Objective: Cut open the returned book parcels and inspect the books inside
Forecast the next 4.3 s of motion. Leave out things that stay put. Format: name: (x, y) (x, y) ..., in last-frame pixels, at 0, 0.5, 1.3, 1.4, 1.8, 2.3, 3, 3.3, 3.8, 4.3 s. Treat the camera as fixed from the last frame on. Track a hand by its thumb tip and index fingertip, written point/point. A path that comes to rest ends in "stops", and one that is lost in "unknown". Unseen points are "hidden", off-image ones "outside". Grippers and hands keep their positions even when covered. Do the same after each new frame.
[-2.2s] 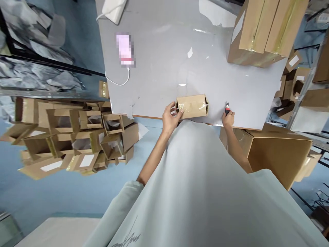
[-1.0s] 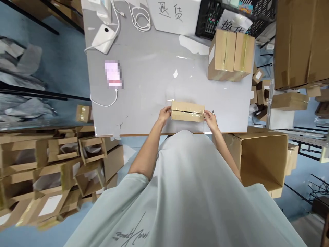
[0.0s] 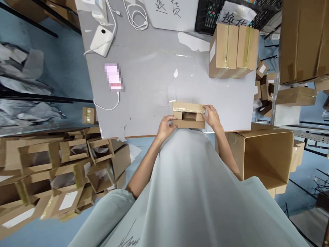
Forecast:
small cardboard parcel box: (189, 115) (188, 110) (189, 111) (190, 113) (188, 112) (189, 112) (190, 112) (191, 111) (190, 111) (188, 108)
peach picture book: hidden hidden (195, 114) (195, 114) (195, 114) (197, 110) (191, 111) (187, 112) (192, 111) (195, 113)
left hand: (176, 126)/(176, 119) (176, 127)/(178, 118) (182, 119)/(183, 110) (181, 120)/(182, 110) (176, 116)/(173, 109) (201, 117)/(200, 115) (190, 115)/(188, 113) (181, 115)/(180, 115) (186, 113)/(187, 114) (190, 114)/(193, 115)
right hand: (203, 114)/(201, 107) (201, 97)/(202, 97) (200, 117)/(197, 112) (207, 117)/(204, 112) (209, 119)/(209, 112) (208, 119)/(210, 113) (207, 120)/(208, 114) (207, 119)/(209, 113) (204, 114)/(203, 109) (204, 118)/(205, 115)

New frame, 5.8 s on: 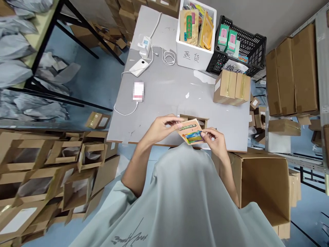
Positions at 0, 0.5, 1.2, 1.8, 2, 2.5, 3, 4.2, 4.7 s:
peach picture book: (191, 132) (197, 125) (194, 117) (198, 120) (198, 125) (196, 125) (200, 120) (196, 126) (196, 127)
left hand: (184, 125)/(184, 121) (191, 130)/(187, 132) (187, 123)/(186, 125) (192, 127)/(191, 121) (189, 123)/(187, 128) (189, 126)/(187, 129) (197, 130)/(196, 131) (190, 126)/(186, 129) (192, 129)/(187, 132)
right hand: (201, 133)/(199, 133) (207, 128)/(206, 128) (197, 129)/(196, 123) (203, 125)/(203, 124) (206, 127)/(205, 127) (206, 127)/(206, 124) (193, 129)/(196, 125) (206, 125)/(202, 127) (205, 127)/(201, 128)

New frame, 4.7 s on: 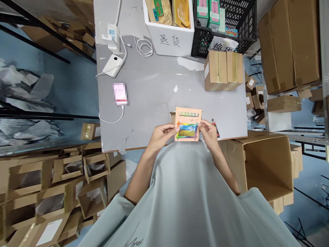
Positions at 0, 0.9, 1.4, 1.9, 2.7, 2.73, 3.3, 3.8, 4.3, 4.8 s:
peach picture book: (188, 124) (189, 119) (195, 125) (198, 119) (212, 127) (213, 127) (213, 128) (212, 128) (211, 129) (209, 123)
left hand: (182, 128)/(178, 131) (190, 132)/(192, 127) (189, 129)/(187, 130) (196, 130)/(195, 129) (207, 130)/(201, 128) (207, 130)/(202, 129) (207, 133)/(199, 134) (205, 130)/(200, 131) (203, 126)/(200, 124) (209, 130)/(202, 127)
right hand: (197, 123)/(194, 124) (193, 125)/(192, 130) (202, 125)/(197, 128) (196, 131)/(193, 124) (218, 129)/(213, 129) (218, 129)/(213, 129) (224, 131)/(223, 126) (223, 129)/(217, 130) (224, 127)/(214, 129) (218, 128)/(214, 123)

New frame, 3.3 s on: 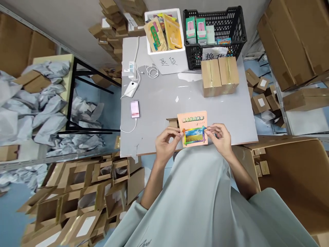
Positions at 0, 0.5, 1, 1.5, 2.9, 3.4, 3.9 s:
peach picture book: (193, 128) (195, 130) (195, 130) (195, 125) (200, 122) (197, 129) (192, 122)
left hand: (183, 134)/(179, 136) (184, 131)/(184, 133) (181, 127)/(185, 126) (192, 132)/(190, 130) (203, 138)/(203, 133) (191, 134)/(190, 134) (189, 133)/(189, 133)
right hand: (205, 131)/(206, 127) (205, 129)/(203, 131) (207, 128)/(201, 131) (204, 130)/(202, 126) (200, 129)/(197, 130) (204, 131)/(199, 131) (193, 137)/(191, 128)

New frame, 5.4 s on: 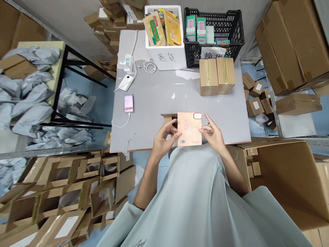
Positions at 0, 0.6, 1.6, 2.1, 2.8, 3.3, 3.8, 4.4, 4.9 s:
small cardboard parcel box: (171, 120) (171, 120) (171, 120) (171, 120) (171, 120) (171, 120) (178, 123) (138, 167) outside
peach picture book: (190, 129) (189, 126) (191, 127) (192, 120) (213, 46) (222, 45) stops
left hand: (181, 133)/(179, 123) (176, 124)/(179, 126) (185, 121)/(183, 117) (187, 107)/(186, 110) (215, 18)/(210, 17) (161, 90)/(161, 93) (164, 129)/(166, 130) (127, 181)/(131, 173) outside
right hand: (199, 129)/(198, 117) (198, 125)/(196, 133) (191, 116)/(193, 121) (193, 112)/(195, 107) (228, 19)/(230, 21) (212, 99)/(213, 99) (194, 127)/(194, 127) (159, 168)/(163, 158) outside/(91, 230)

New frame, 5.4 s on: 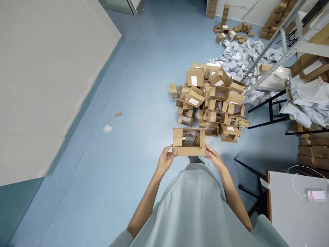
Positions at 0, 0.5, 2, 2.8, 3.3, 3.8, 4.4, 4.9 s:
small cardboard parcel box: (189, 141) (181, 102) hidden hidden hidden hidden hidden hidden
left hand: (176, 151)/(173, 145) (166, 106)/(166, 104) outside outside outside outside outside outside
right hand: (205, 151)/(203, 145) (205, 113)/(208, 113) outside outside outside outside outside outside

